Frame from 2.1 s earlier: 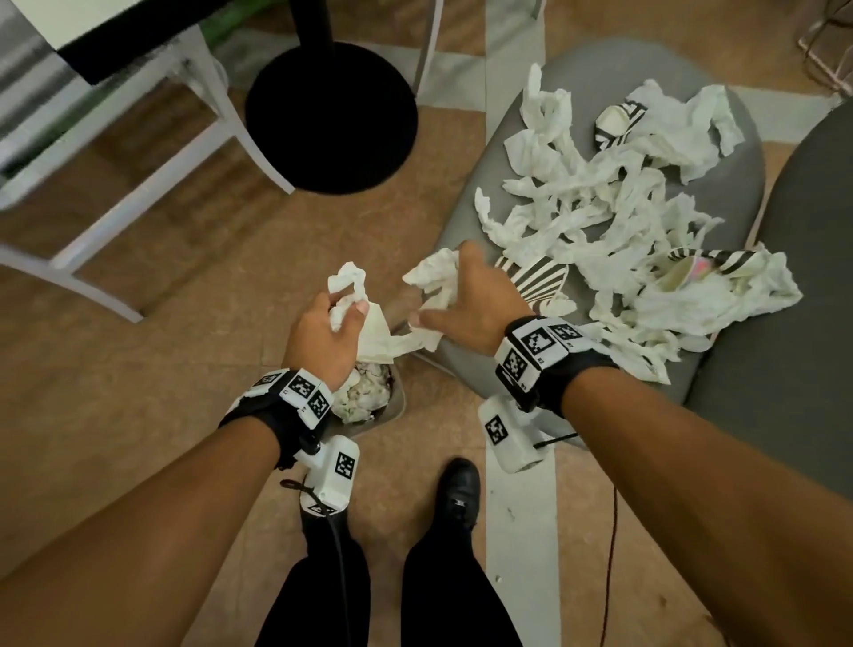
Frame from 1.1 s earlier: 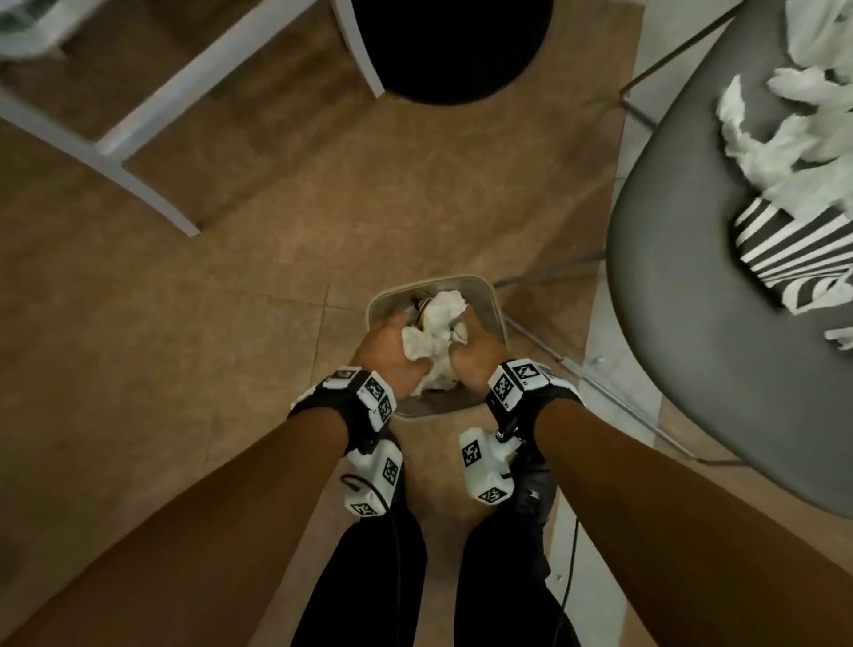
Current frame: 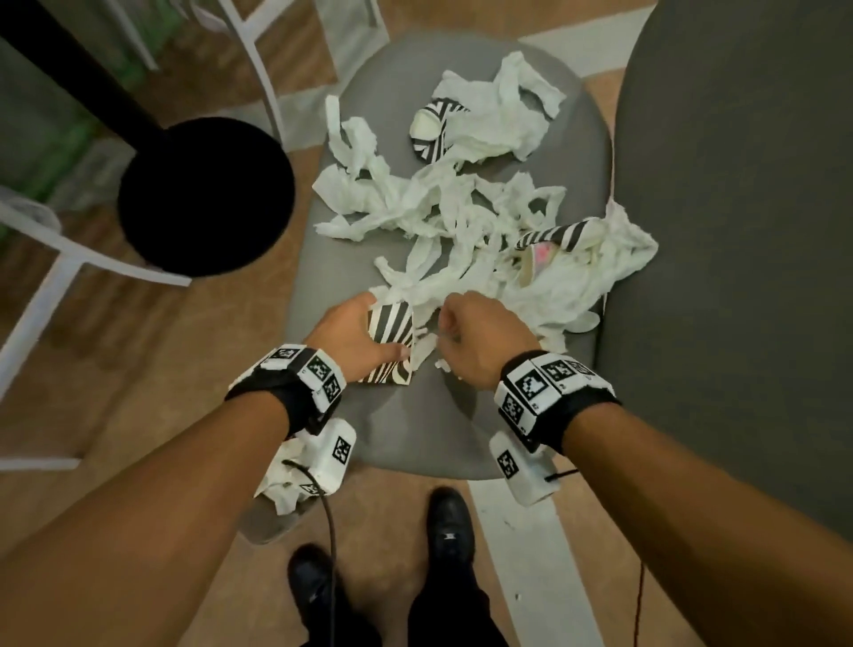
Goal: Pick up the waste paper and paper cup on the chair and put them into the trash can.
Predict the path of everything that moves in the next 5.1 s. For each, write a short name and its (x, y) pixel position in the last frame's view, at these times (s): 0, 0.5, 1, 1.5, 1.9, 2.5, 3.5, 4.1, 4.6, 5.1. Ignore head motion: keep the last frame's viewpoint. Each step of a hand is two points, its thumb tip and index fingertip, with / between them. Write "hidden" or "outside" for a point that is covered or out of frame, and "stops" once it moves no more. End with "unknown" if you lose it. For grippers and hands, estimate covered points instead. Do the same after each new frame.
zebra-striped paper cup: (389, 341) (359, 351) (346, 367) (271, 411) (225, 437) (228, 464) (236, 487) (252, 475) stops
colorful paper cup: (536, 260) (536, 260) (536, 260) (536, 260) (536, 260) (536, 260) (536, 260) (536, 260) (536, 260) (502, 257)
twisted white tissue strip: hidden hidden (337, 293) (330, 345) (314, 312) (325, 319) (258, 448) hidden hidden hidden
small folded white tissue: hidden hidden hidden (393, 414) (393, 414) (393, 414) (393, 414) (393, 414) (387, 399) (382, 373)
left hand: (411, 352)/(389, 314) (374, 366)/(368, 349) (360, 374)/(352, 352) (284, 404)/(262, 382) (238, 436)/(224, 416) (239, 455)/(226, 440) (235, 502)/(228, 487) (224, 429)/(237, 393) (388, 439)/(403, 413) (461, 337)/(444, 262)
right hand: (445, 337)/(444, 332) (423, 312)/(420, 306) (375, 301)/(382, 300) (374, 356)/(375, 338) (326, 385)/(325, 372) (355, 364)/(331, 347) (250, 467)/(254, 453) (212, 404)/(227, 414) (452, 319)/(448, 308) (550, 257)/(529, 250)

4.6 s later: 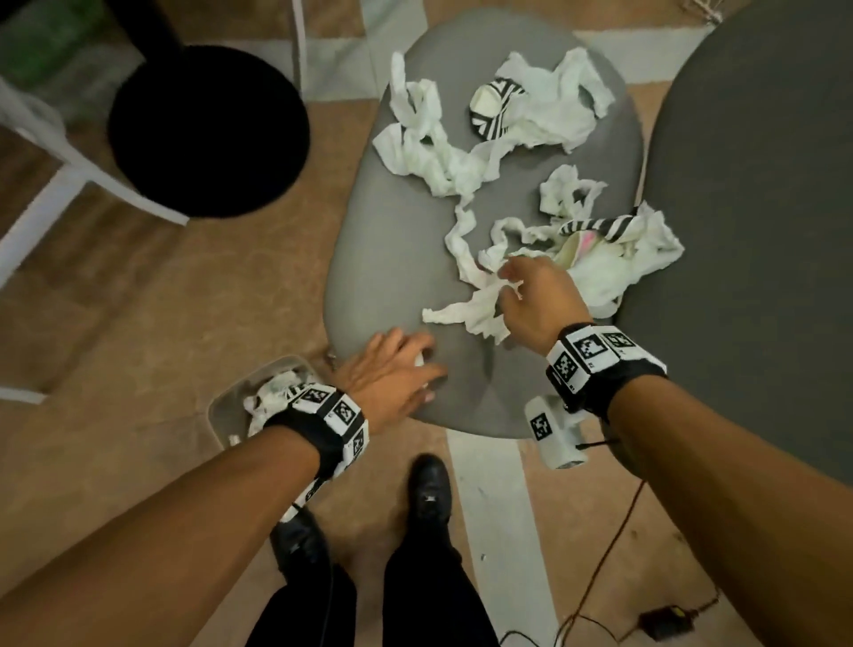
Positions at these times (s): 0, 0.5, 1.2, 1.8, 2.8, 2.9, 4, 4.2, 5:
colorful paper cup: (577, 247) (558, 238) (521, 221) (259, 361) hidden hidden hidden hidden hidden
zebra-striped paper cup: (606, 228) (606, 228) (606, 228) (606, 228) (606, 228) (606, 228) (593, 202) (602, 191) (318, 297)
small folded white tissue: (418, 359) (418, 333) (418, 296) hidden hidden hidden hidden hidden hidden
torn white tissue strip: hidden hidden (479, 273) (479, 273) (479, 273) (479, 273) (532, 283) (495, 272) (301, 392)
left hand: (431, 393)/(444, 370) (504, 307)/(496, 236) (412, 293)/(413, 300) (245, 375)/(260, 407) (309, 284)/(321, 275) (390, 268)/(395, 251) (544, 300)/(540, 296) (503, 278)/(495, 291) (244, 351)/(258, 354)
right hand: (505, 289)/(499, 278) (595, 245)/(574, 236) (525, 224)/(550, 221) (257, 344)/(286, 342) (343, 322)/(333, 316) (425, 284)/(415, 276) (590, 205)/(584, 204) (598, 190)/(590, 191) (316, 279)/(318, 271)

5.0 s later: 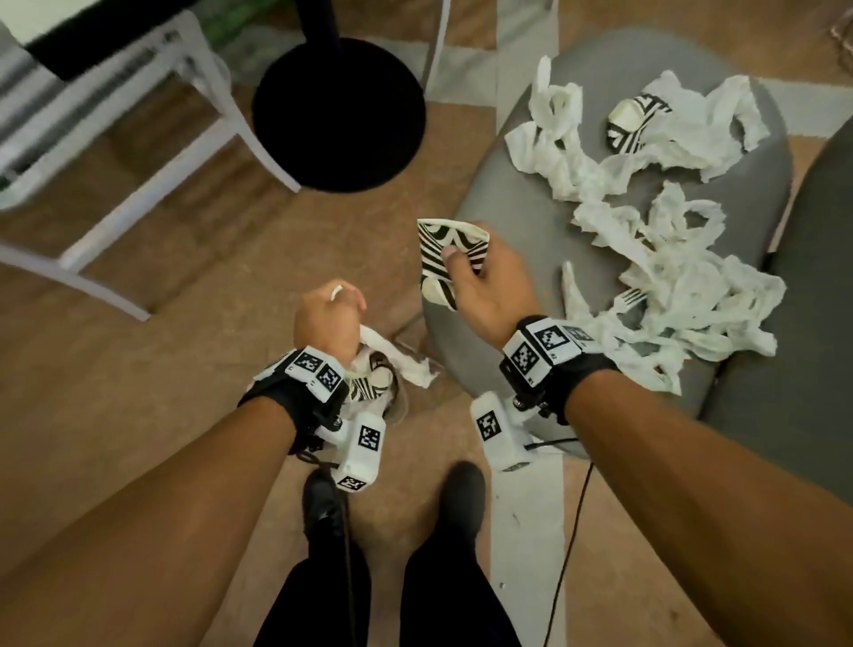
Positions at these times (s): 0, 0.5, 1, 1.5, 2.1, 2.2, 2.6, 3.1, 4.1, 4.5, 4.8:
zebra-striped paper cup: (449, 260) (363, 355) (368, 370) (408, 367) hidden hidden hidden hidden hidden hidden hidden
torn white tissue strip: (393, 355) (328, 358) (354, 376) hidden hidden hidden hidden hidden hidden hidden hidden
bunch of white tissue: (626, 240) (626, 240) (626, 240) (626, 240) (620, 309) (613, 306) (547, 284) (518, 290) (341, 338) (327, 363) (345, 380)
left hand: (355, 302)/(368, 308) (311, 353)/(317, 373) (340, 381)/(340, 354) (414, 260)/(430, 249) (574, 339)/(584, 337) (568, 319)/(580, 316) (528, 293)/(516, 288) (480, 300)/(486, 273) (326, 351)/(315, 345) (295, 403)/(307, 392) (325, 390)/(334, 365)
right hand: (448, 244)/(446, 239) (366, 360)/(372, 349) (371, 380)/(376, 368) (450, 309)/(438, 305) (723, 278)/(716, 266) (717, 280)/(711, 262) (616, 304)/(608, 290) (554, 321)/(563, 288) (376, 285)/(356, 309) (334, 354)/(345, 345) (356, 371)/(364, 365)

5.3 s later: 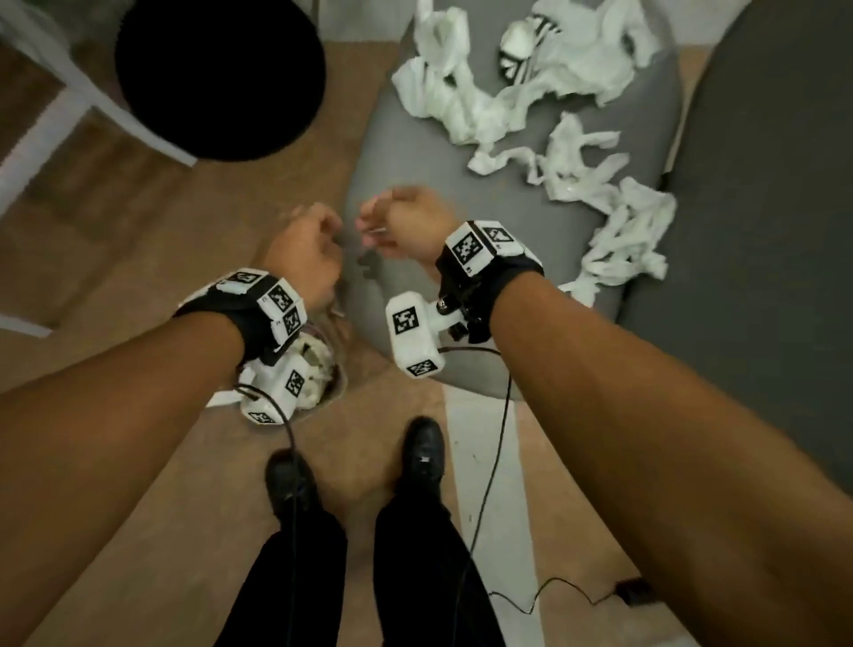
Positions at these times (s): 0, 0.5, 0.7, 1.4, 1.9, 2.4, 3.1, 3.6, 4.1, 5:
white plastic fork: hidden hidden hidden hidden (565, 187) (399, 214) (241, 328) hidden hidden hidden
white plastic spoon: hidden hidden (559, 288) (559, 288) (559, 288) (559, 288) (559, 288) (559, 288) (537, 279) (577, 166)
tangled white tissue: (629, 240) (600, 262) (557, 265) (526, 243) (523, 223) (410, 280) (262, 352) (292, 372) (292, 372) hidden
large crumpled white tissue: (450, 96) (450, 96) (450, 96) (450, 96) (450, 96) (450, 96) (450, 96) (450, 96) (450, 96) (485, 148)
narrow white tissue strip: hidden hidden hidden hidden hidden hidden hidden hidden (445, 2) (518, 79)
left hand: (329, 248)/(340, 233) (551, 331)/(573, 315) (529, 252)/(544, 244) (514, 211)/(497, 218) (494, 224)/(486, 217) (381, 231)/(384, 266) (262, 362)/(263, 370) (243, 326)/(249, 326) (450, 196)/(461, 178) (500, 163)/(478, 180)
right hand: (373, 222)/(369, 224) (632, 207)/(635, 193) (584, 255)/(596, 210) (572, 221)/(567, 233) (536, 229)/(546, 224) (422, 247)/(422, 264) (253, 360)/(261, 363) (271, 327)/(260, 329) (538, 266)/(545, 266) (554, 190)/(580, 157)

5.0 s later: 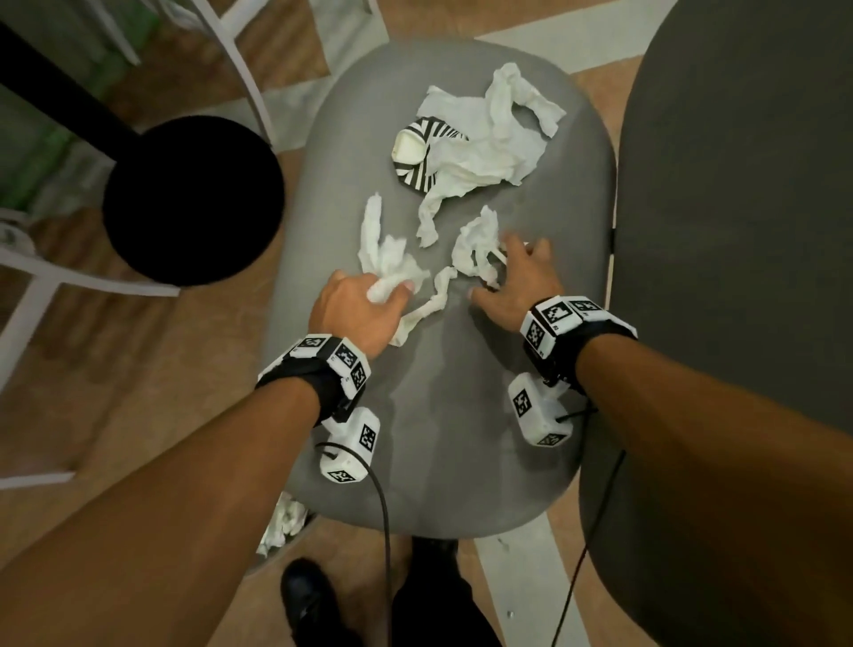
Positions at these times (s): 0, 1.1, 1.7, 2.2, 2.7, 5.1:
small gray trash can: (280, 528) (280, 528) (280, 528) (264, 498) (257, 486) (181, 417)
white plastic spoon: (500, 256) (160, 427) (224, 475) (238, 461) stops
large crumpled white tissue: (389, 267) (144, 508) (209, 517) hidden hidden hidden
narrow white tissue strip: (372, 224) (123, 479) (41, 519) (41, 519) (41, 519) hidden
left hand: (402, 284)/(386, 303) (151, 482)/(163, 521) (185, 479)/(195, 467) (207, 454)/(203, 432) (187, 478)/(179, 457) (103, 425)/(106, 420)
right hand: (475, 291)/(501, 247) (141, 444)/(167, 452) (214, 500)/(236, 461) (244, 472)/(260, 466) (232, 447)/(243, 437) unknown

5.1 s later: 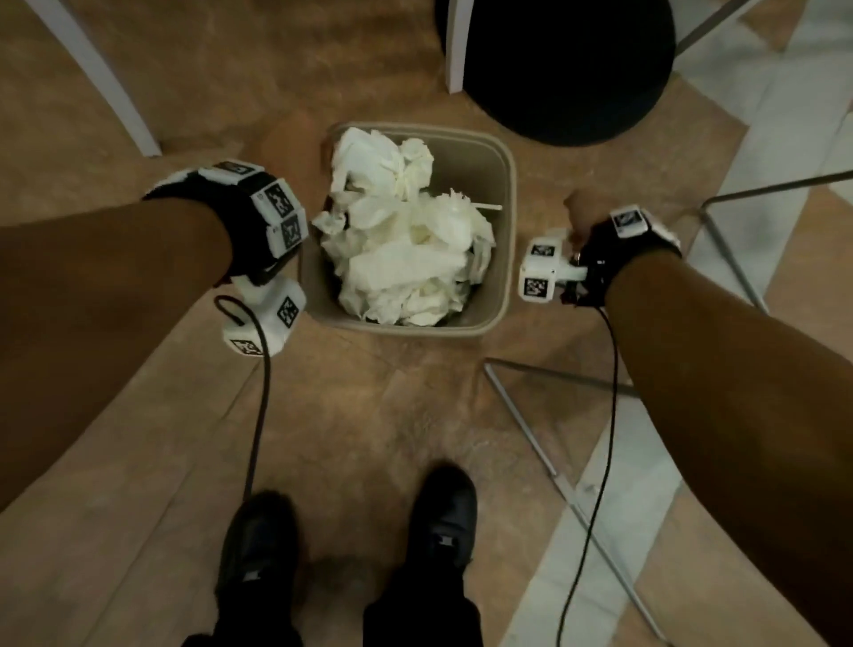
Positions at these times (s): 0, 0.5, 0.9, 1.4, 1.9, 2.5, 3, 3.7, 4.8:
small gray trash can: (408, 229) (408, 322) (443, 403) (490, 426) stops
narrow white tissue strip: hidden (436, 255) (448, 349) hidden hidden hidden hidden hidden hidden
small twisted white tissue: outside outside outside outside outside outside outside outside (438, 359)
small crumpled white tissue: outside outside outside outside outside outside outside hidden (469, 362)
left hand: (332, 139)/(327, 136) (324, 242)/(338, 254) (361, 327)/(360, 325) (775, 358)/(772, 313) outside outside outside outside (483, 402)/(432, 348)

